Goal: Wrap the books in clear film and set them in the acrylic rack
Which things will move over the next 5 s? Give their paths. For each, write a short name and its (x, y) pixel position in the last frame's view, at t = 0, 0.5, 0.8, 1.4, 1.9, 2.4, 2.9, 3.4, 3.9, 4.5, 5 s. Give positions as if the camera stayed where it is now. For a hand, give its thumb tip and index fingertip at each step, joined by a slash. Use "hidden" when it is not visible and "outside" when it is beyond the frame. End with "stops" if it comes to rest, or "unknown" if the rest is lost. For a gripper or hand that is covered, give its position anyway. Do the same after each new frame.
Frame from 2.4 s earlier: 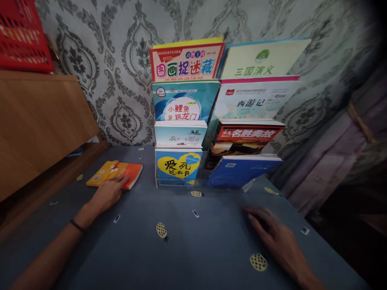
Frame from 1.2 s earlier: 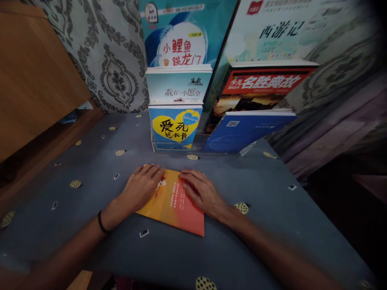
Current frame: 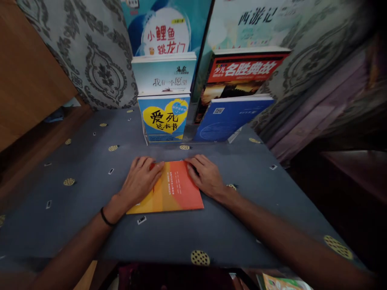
left hand: (159, 171)/(163, 164) (166, 174)/(168, 166) (161, 175)/(163, 168) (162, 228)/(168, 213) (161, 231)/(168, 215) (149, 215)/(158, 206) (144, 198)/(150, 202) (147, 182)/(151, 173) (178, 170)/(186, 170) (183, 172)/(194, 168) (186, 183)/(200, 183)
right hand: (188, 165)/(182, 163) (181, 174)/(173, 169) (169, 179)/(159, 172) (147, 204)/(130, 206) (134, 239)/(118, 224) (129, 208)/(123, 195) (135, 184)/(128, 175) (169, 183)/(161, 169) (197, 168)/(185, 159) (201, 166)/(189, 158) (200, 168)/(189, 160)

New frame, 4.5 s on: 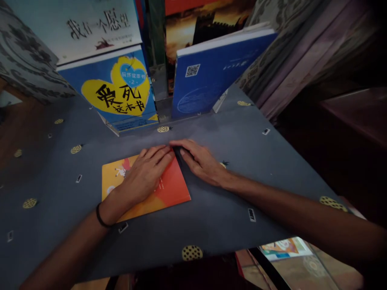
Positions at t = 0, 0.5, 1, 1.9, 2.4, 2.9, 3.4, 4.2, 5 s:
orange and yellow paperback book: (145, 184) (145, 184) (145, 184) (145, 184) (144, 182) (147, 172) (137, 176) (167, 182) (168, 184)
left hand: (161, 163)/(174, 154) (165, 176)/(183, 171) (168, 195)/(190, 197) (151, 206)/(157, 183) (136, 212)/(161, 183) (130, 204)/(152, 181) (95, 173)/(92, 141) (133, 168)/(137, 160) (131, 170)/(139, 166)
right hand: (181, 151)/(165, 145) (180, 153)/(166, 147) (179, 155)/(165, 148) (175, 157)/(164, 155) (173, 159)/(163, 157) (183, 143)/(164, 146) (186, 149)/(171, 140) (182, 150)/(175, 143) (129, 187)/(122, 159)

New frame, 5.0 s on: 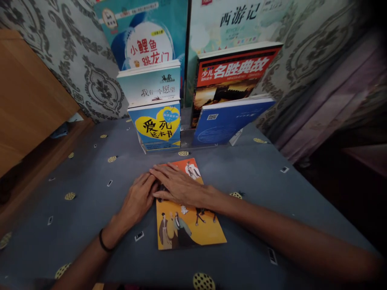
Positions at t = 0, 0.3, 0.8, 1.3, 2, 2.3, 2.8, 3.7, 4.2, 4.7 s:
left hand: (155, 183)/(161, 180) (156, 183)/(162, 176) (165, 178)/(170, 170) (165, 179)/(169, 170) (199, 186)/(199, 170) (202, 196)/(205, 183) (211, 228)/(222, 219) (168, 214)/(182, 202) (156, 208)/(164, 193) (161, 200)/(163, 185)
right hand: (152, 196)/(149, 171) (157, 191)/(155, 170) (169, 188)/(168, 169) (192, 176)/(183, 163) (204, 163)/(191, 154) (203, 163)/(190, 157) (203, 164)/(189, 161) (186, 216)/(179, 187) (160, 289)/(157, 227) (195, 217)/(193, 186)

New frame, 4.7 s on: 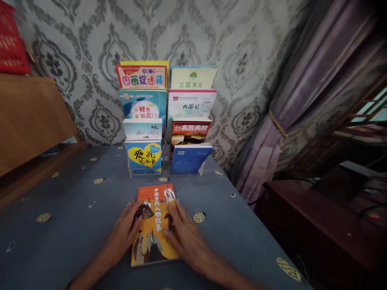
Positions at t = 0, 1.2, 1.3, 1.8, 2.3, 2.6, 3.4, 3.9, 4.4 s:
orange and yellow paperback book: (157, 222) (187, 187) (188, 181) (189, 144) (190, 147) (188, 162) (190, 163) (190, 164) (188, 165)
left hand: (140, 215)/(144, 203) (177, 173)/(175, 167) (179, 168)/(177, 162) (178, 139)/(177, 130) (179, 144)/(177, 134) (176, 153)/(175, 147) (177, 153)/(178, 155) (175, 155)/(177, 155) (173, 157)/(176, 158)
right hand: (167, 233)/(167, 205) (198, 185)/(193, 185) (200, 180)/(194, 179) (203, 147)/(197, 144) (203, 152)/(196, 149) (198, 161)/(192, 160) (204, 155)/(198, 161) (205, 154)/(197, 159) (201, 155)/(193, 158)

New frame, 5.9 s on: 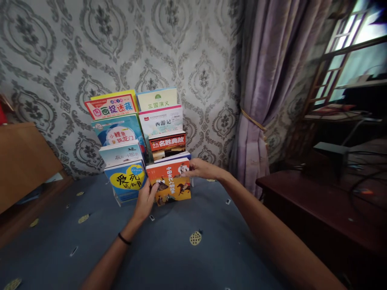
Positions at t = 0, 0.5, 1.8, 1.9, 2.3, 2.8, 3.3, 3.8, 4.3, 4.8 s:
orange and yellow paperback book: (170, 182) (175, 170) (176, 164) (176, 164) (175, 168) (174, 170) (175, 172) (175, 172) (176, 171) (176, 169)
left hand: (158, 182)/(159, 178) (161, 172)/(162, 171) (163, 166)/(162, 164) (163, 166)/(162, 164) (162, 169)/(161, 169) (162, 174)/(158, 171) (162, 173)/(159, 171) (161, 172)/(159, 170) (161, 172)/(159, 171) (159, 175)/(160, 170)
right hand: (180, 177)/(179, 177) (185, 166)/(182, 166) (186, 159)/(182, 154) (186, 159)/(183, 156) (185, 163)/(184, 162) (184, 166)/(184, 165) (186, 164)/(190, 165) (185, 165)/(186, 167) (184, 168)/(188, 170) (182, 173)/(187, 175)

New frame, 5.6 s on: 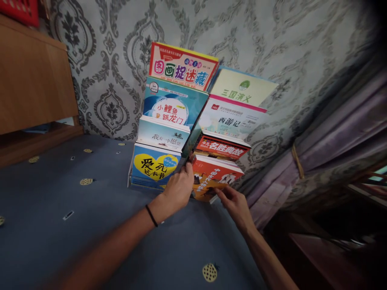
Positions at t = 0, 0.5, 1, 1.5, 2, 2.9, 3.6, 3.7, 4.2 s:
orange and yellow paperback book: (213, 179) (213, 180) (212, 180) (208, 180) (212, 181) (213, 182) (220, 187) (221, 187) (224, 193)
left hand: (183, 182)/(189, 167) (182, 182)/(189, 168) (181, 180)/(189, 169) (181, 155)/(191, 149) (186, 175)/(205, 158) (187, 173)/(203, 155) (200, 161)/(205, 157) (199, 160)/(204, 156) (212, 167)/(215, 157)
right hand: (214, 188)/(216, 195) (214, 189)/(219, 199) (215, 189)/(217, 194) (228, 185)/(229, 180) (241, 173)/(231, 165) (243, 169)/(233, 164) (250, 169)/(238, 164) (249, 169)/(238, 164) (261, 169)/(246, 162)

